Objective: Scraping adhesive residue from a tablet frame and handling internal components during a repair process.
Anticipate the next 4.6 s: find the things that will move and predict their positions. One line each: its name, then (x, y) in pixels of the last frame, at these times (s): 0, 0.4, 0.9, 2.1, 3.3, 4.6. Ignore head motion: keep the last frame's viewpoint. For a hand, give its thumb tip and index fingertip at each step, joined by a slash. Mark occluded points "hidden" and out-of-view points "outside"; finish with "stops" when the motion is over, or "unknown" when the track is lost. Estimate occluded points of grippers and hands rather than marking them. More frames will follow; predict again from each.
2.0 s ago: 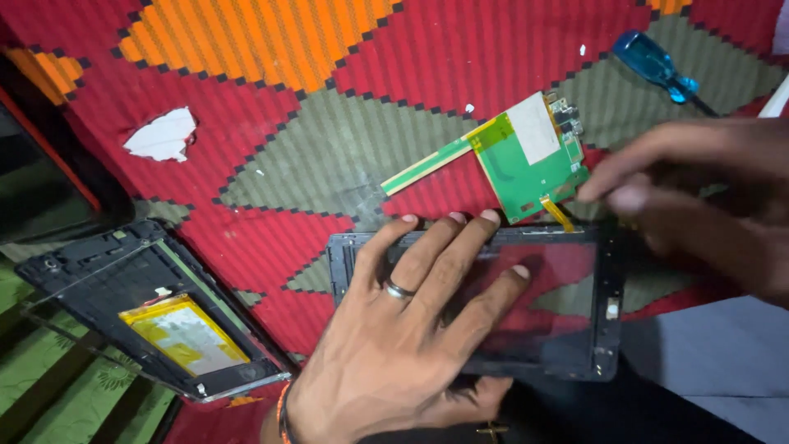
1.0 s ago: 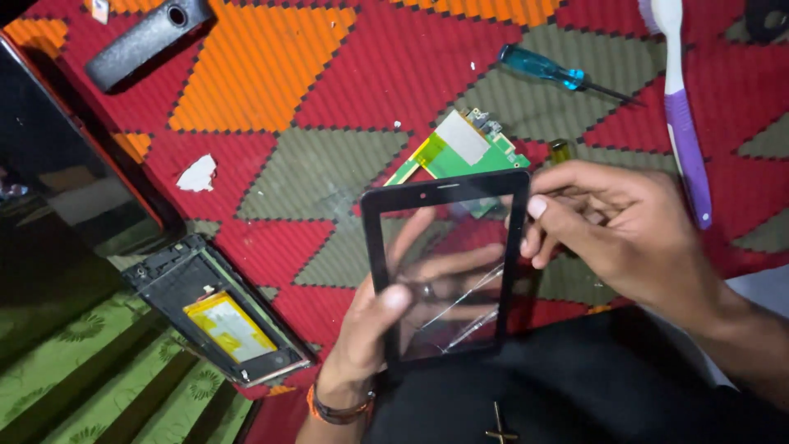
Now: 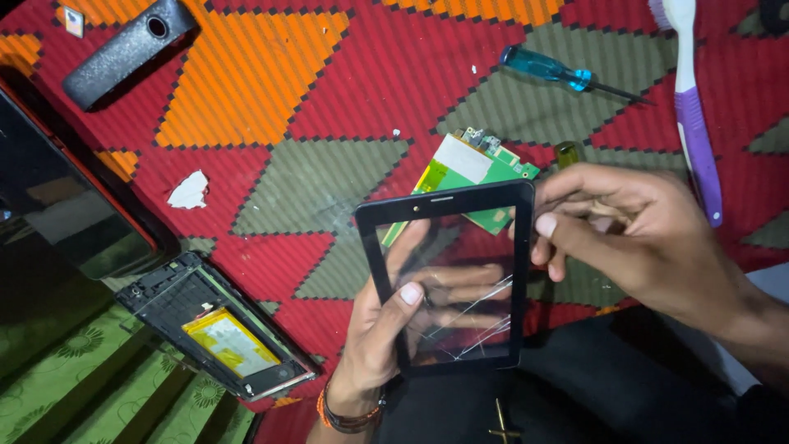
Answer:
black tablet frame with cracked glass: (450, 284) (450, 285) (448, 286) (453, 289) (390, 298) (397, 249)
green circuit board: (473, 176) (473, 179) (472, 179) (465, 191) (458, 201) (404, 120)
left hand: (413, 285)/(429, 217) (412, 287)/(425, 218) (412, 285)/(425, 217) (420, 292)/(429, 222) (341, 312)/(351, 223) (437, 288)/(450, 228)
right hand: (551, 234)/(533, 224) (542, 244)/(531, 227) (541, 249)/(533, 228) (539, 261)/(544, 240) (539, 217)/(514, 200) (466, 145)/(463, 109)

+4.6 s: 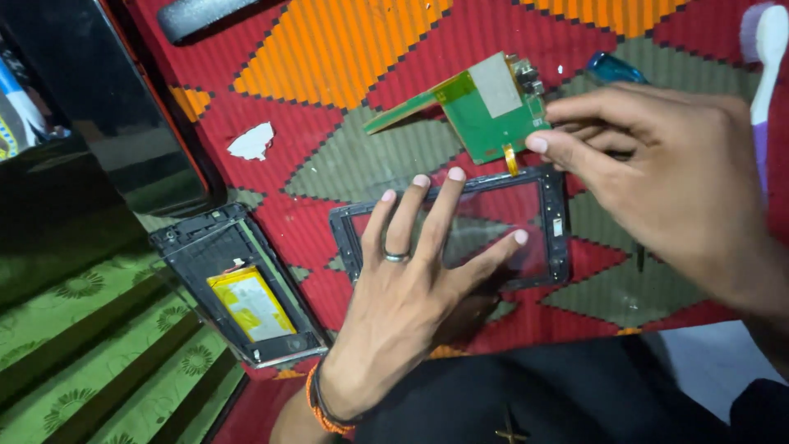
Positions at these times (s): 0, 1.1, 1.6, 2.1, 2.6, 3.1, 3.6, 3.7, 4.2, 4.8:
black tablet frame with cracked glass: (454, 236) (437, 233) (406, 253) (455, 225) (442, 256) (445, 248) (436, 247) (433, 247) (427, 252) (426, 249)
green circuit board: (491, 111) (454, 134) stops
left hand: (483, 282)/(517, 222) (489, 285)/(483, 227) (437, 296)/(416, 280) (292, 296)/(268, 293) (414, 197)/(399, 188) unknown
right hand: (548, 145)/(554, 109) (572, 188)/(560, 164) (486, 291)/(475, 269) (548, 187)/(543, 173) (506, 188)/(504, 190) (520, 180)/(517, 184) (511, 177)/(498, 164) (502, 181)/(491, 171) (484, 199)/(470, 179) (494, 211)/(487, 199)

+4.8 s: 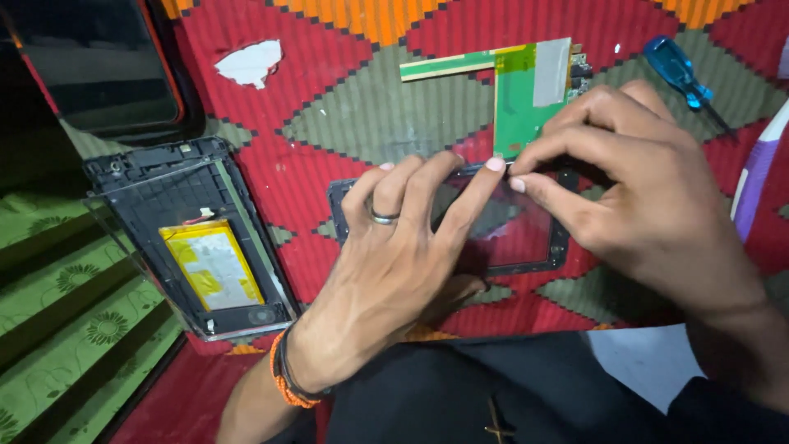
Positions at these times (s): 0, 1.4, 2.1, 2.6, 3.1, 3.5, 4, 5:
left hand: (480, 280)/(491, 161) (471, 245)/(510, 207) (476, 246)/(515, 219) (480, 242)/(512, 217) (475, 241)/(511, 221) (464, 237)/(512, 222) (459, 238)/(511, 221) (468, 241)/(495, 206)
right hand: (530, 192)/(528, 178) (562, 190)/(550, 189) (555, 200)/(555, 203) (578, 177)/(555, 206) (563, 188)/(537, 195) (561, 198)/(527, 171) (547, 213)/(542, 185) (667, 224)/(698, 168)

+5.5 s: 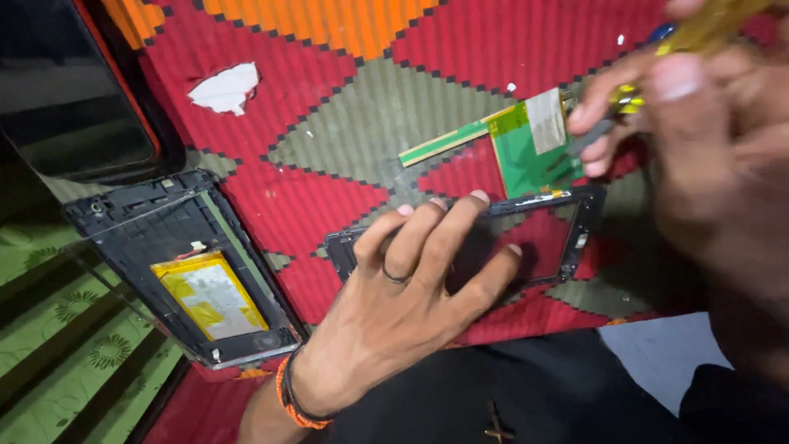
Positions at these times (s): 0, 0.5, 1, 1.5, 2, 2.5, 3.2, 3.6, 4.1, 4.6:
black tablet frame with cracked glass: (466, 252) (460, 251) (461, 250) (465, 249) (467, 249) (456, 254) (460, 255) (463, 257) (461, 258) (469, 269)
blue-handled screwdriver: (666, 35) (666, 35) (666, 35) (666, 35) (715, 63) (587, 99) (586, 111) (577, 110) (561, 129) (582, 123)
yellow-handled screwdriver: (641, 89) (587, 87) (594, 84) (763, 115) (678, 155) stops
left hand: (482, 265)/(504, 243) (493, 264)/(507, 239) (500, 268)/(508, 239) (487, 265)/(505, 240) (480, 264)/(511, 244) (497, 270)/(509, 247) (498, 272)/(514, 247) (504, 276)/(515, 251) (492, 272)/(515, 251) (448, 284)/(462, 243)
right hand: (677, 63)/(643, 38) (590, 89)/(609, 35) (594, 88)/(610, 33) (780, 105)/(724, 136) (706, 98)/(747, 53) (560, 158)/(584, 91) (551, 166)/(578, 105) (539, 173)/(549, 110) (525, 186)/(546, 133) (550, 155)/(580, 87)

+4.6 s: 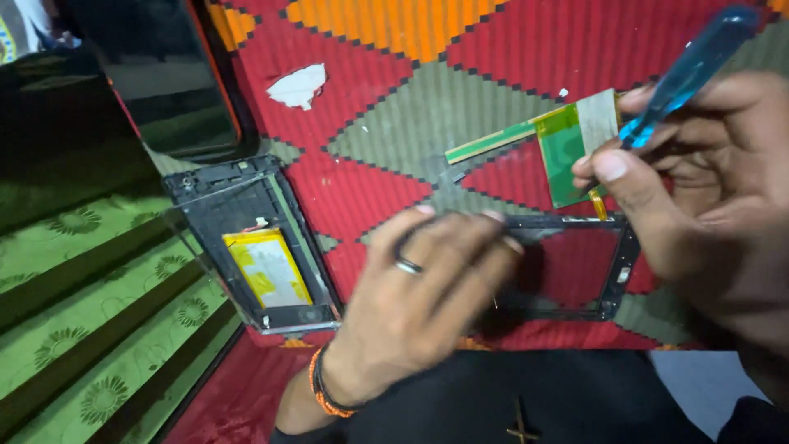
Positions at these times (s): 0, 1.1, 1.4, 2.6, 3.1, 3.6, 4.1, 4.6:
black tablet frame with cracked glass: (518, 265) (560, 285) (560, 285) (520, 252) (521, 255) stops
blue-handled screwdriver: (644, 126) outside outside outside outside (746, 249) (673, 365) (726, 269)
right hand: (615, 163)/(654, 96) outside outside (737, 152)/(735, 96) (690, 228)/(682, 239) (666, 258)/(647, 240) (598, 329)/(613, 287) (624, 291)/(617, 260)

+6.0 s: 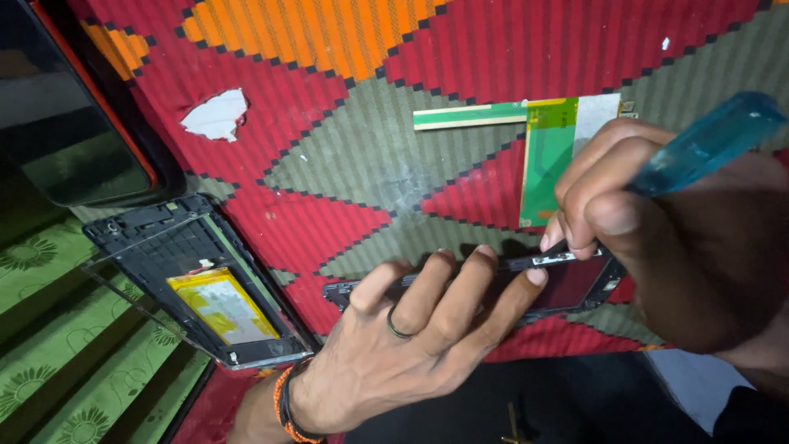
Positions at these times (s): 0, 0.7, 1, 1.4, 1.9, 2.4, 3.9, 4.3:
blue-handled screwdriver: (660, 175) (721, 330) (714, 373) (735, 343) (725, 335) (605, 402) (721, 288) (693, 249)
left hand: (514, 290)/(532, 266) (512, 287)/(528, 260) (508, 285)/(529, 259) (507, 289)/(528, 258) (503, 287)/(528, 257) (494, 291)/(525, 253) (492, 308)/(521, 248) (489, 317)/(520, 252)
right hand: (599, 203)/(586, 249) (615, 315)/(603, 297) (601, 359)/(602, 317) (638, 311)/(618, 315) (632, 323)/(615, 310) (537, 344)/(566, 332) (621, 275)/(619, 260) (640, 242)/(633, 235)

